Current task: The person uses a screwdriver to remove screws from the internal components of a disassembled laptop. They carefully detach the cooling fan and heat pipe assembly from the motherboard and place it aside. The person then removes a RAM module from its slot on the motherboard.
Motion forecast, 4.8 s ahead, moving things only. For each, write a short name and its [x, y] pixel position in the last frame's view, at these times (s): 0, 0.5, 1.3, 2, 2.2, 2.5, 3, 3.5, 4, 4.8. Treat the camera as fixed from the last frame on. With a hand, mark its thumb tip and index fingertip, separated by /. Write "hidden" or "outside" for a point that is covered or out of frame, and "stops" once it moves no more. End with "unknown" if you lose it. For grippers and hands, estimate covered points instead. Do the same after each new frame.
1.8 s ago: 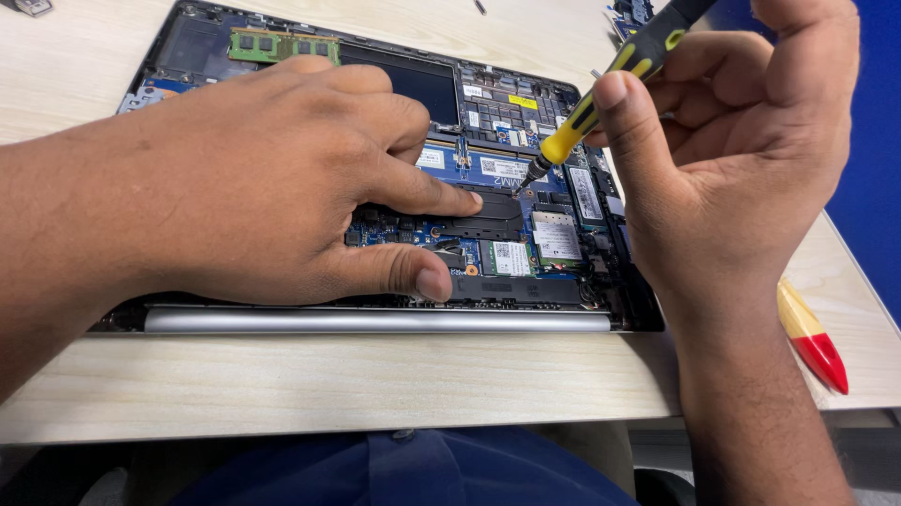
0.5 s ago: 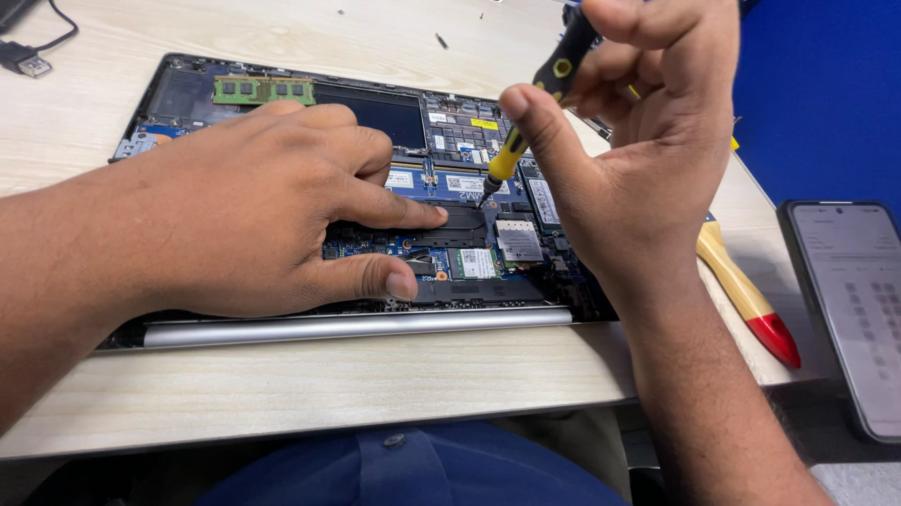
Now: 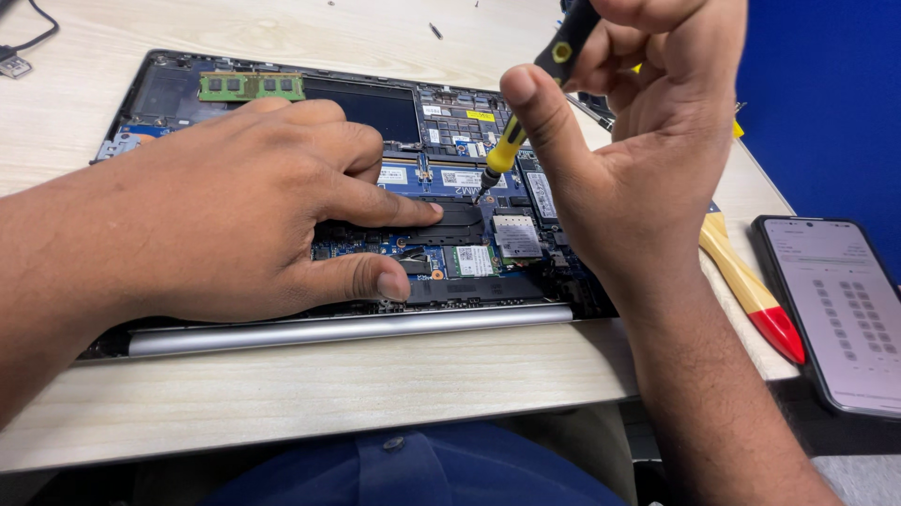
yellow and black screwdriver: [541, 93] [534, 100] [532, 98] [531, 99] [542, 101] [528, 97] stops
right hand: [541, 89]/[622, 31] [538, 95]/[621, 48] [526, 98]/[612, 50] [566, 87]/[615, 32] [539, 73]/[623, 30] [558, 90]/[601, 42] [569, 85]/[604, 36] [552, 83]/[582, 39] [545, 83]/[606, 53] [568, 84]/[589, 47]

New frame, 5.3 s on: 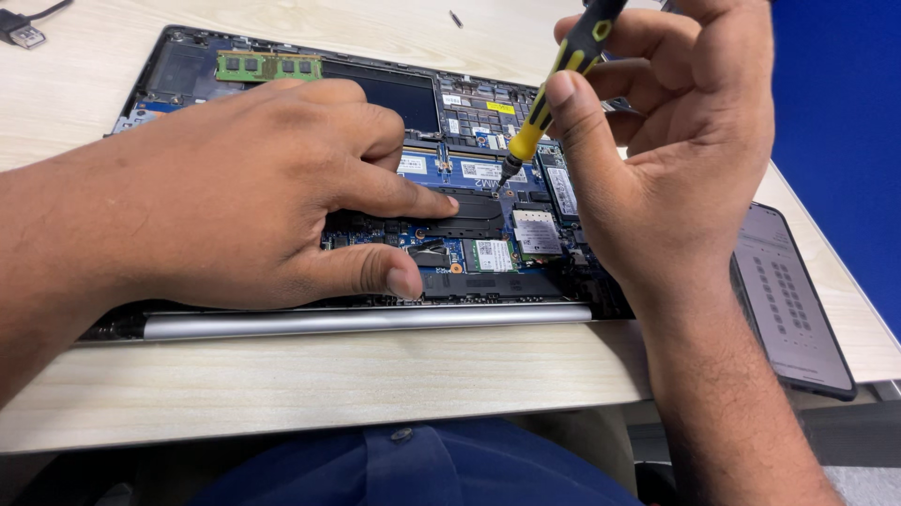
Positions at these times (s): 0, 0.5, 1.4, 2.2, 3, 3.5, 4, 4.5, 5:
yellow and black screwdriver: [558, 84] [490, 67] [483, 68] [485, 77] [480, 78] [483, 76] [466, 83] [466, 83] [452, 82]
left hand: [411, 292]/[427, 205] [395, 259]/[381, 192] [401, 256]/[373, 195] [409, 249]/[378, 200] [413, 249]/[382, 198] [413, 253]/[382, 198] [403, 248]/[374, 197] stops
right hand: [576, 92]/[646, 11] [502, 60]/[560, 10] [489, 67]/[550, 1] [505, 65]/[556, 1] [505, 76]/[546, 7] [498, 66]/[549, 7] [494, 46]/[544, 19] [462, 49]/[542, 21] [455, 64]/[531, 9]

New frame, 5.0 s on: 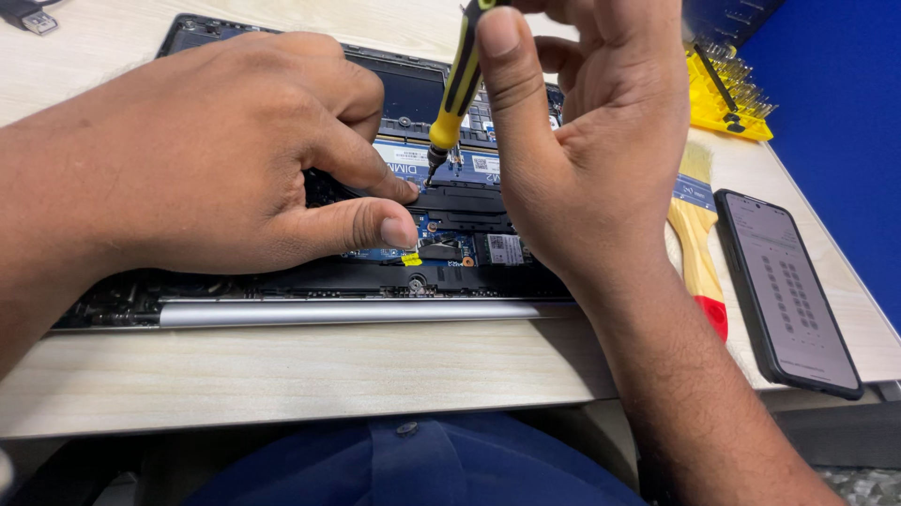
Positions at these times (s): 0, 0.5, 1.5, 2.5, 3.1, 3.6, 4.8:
yellow and black screwdriver: [462, 77] [465, 77] [472, 83] [469, 80] [469, 78] [506, 83] [521, 98]
left hand: [408, 243]/[387, 191] [410, 246]/[389, 194] [410, 246]/[389, 193] [409, 244]/[385, 192] [412, 243]/[390, 195] [411, 242]/[386, 193] [409, 289]/[383, 220]
right hand: [465, 58]/[544, 3] [481, 47]/[542, 5] [496, 56]/[555, 24] [487, 56]/[546, 17] [488, 78]/[539, 1] [530, 77]/[601, 6] [512, 97]/[608, 13]

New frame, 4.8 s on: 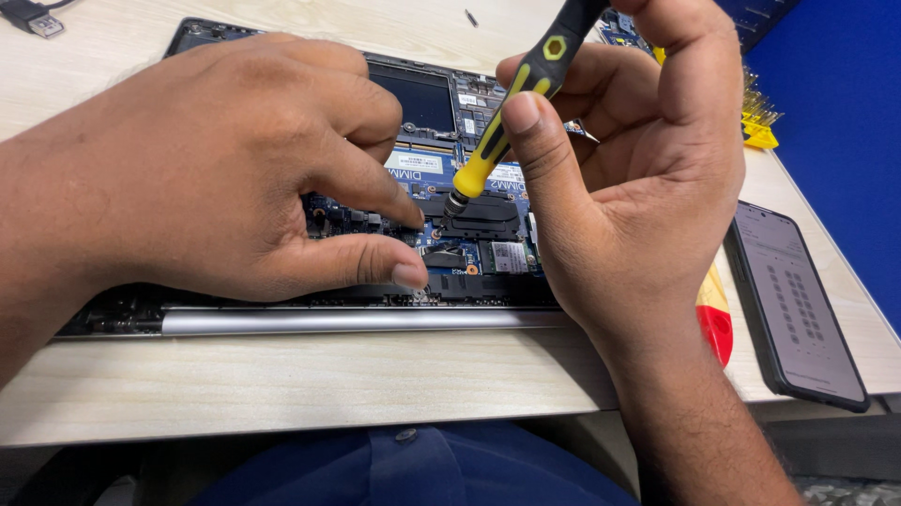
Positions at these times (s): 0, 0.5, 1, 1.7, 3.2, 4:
yellow and black screwdriver: [522, 101] [509, 100] [506, 99] [499, 98] [506, 106] [487, 104]
left hand: [407, 293]/[383, 222] [414, 282]/[391, 204] [413, 279]/[387, 202] [409, 275]/[389, 205] [415, 279]/[387, 205] [415, 286]/[395, 206]
right hand: [514, 100]/[612, 16] [507, 107]/[588, 9] [501, 112]/[587, 10] [551, 101]/[579, 20] [484, 118]/[570, 42] [516, 80]/[566, 50]

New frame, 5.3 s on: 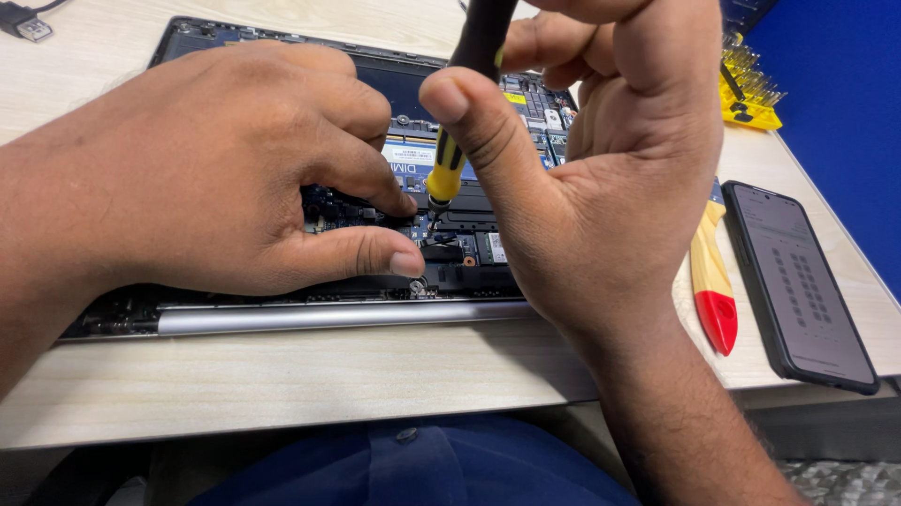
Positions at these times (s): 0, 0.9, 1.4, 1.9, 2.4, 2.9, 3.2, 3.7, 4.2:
yellow and black screwdriver: [467, 87] [459, 92] [468, 90] [488, 90] [476, 88] [495, 88] [484, 85] [476, 86] [616, 99]
left hand: [415, 280]/[380, 205] [411, 279]/[393, 196] [409, 274]/[380, 204] [415, 272]/[390, 204] [418, 271]/[388, 207] [415, 277]/[386, 209] [411, 278]/[390, 207] [417, 275]/[385, 208] [398, 271]/[375, 204]
right hand: [483, 116]/[539, 53] [512, 103]/[521, 21] [527, 100]/[534, 32] [494, 94]/[549, 49] [495, 65]/outside [486, 100]/[566, 26] [514, 87]/[566, 33] [501, 90]/[552, 20] [641, 74]/[709, 8]

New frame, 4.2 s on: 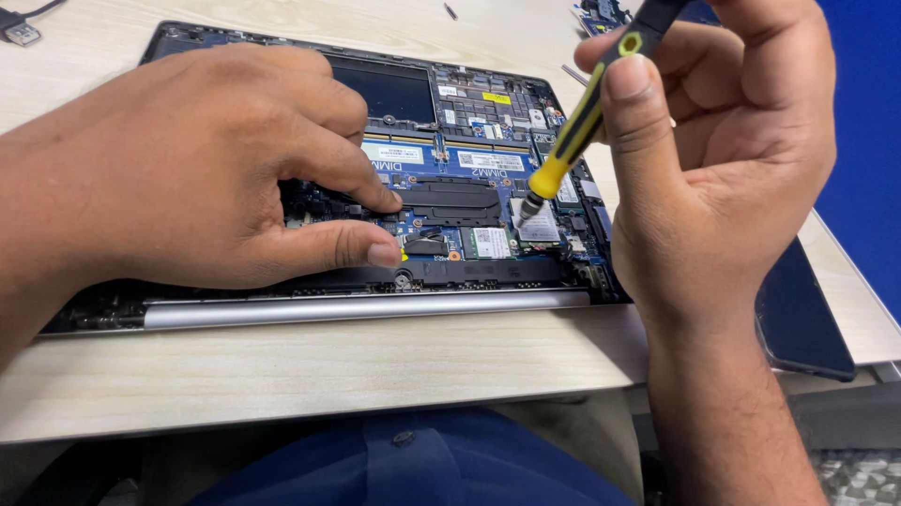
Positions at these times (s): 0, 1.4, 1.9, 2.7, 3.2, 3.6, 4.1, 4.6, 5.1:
yellow and black screwdriver: [601, 96] [602, 91] [603, 91] [595, 93] [597, 97] [605, 95] [604, 97] [579, 92] [587, 95]
left hand: [392, 267]/[369, 203] [394, 292]/[387, 216] [394, 295]/[394, 212] [396, 294]/[395, 211] [400, 285]/[395, 208] [399, 284]/[395, 205] [399, 287]/[394, 206] [401, 287]/[399, 206] [408, 282]/[403, 204]
right hand: [624, 71]/[687, 7] [627, 93]/[678, 25] [626, 87]/[675, 22] [614, 89]/[659, 33] [622, 115]/[681, 27] [584, 95]/[688, 11] [573, 93]/[689, 24] [567, 121]/[673, 40] [567, 108]/[675, 36]

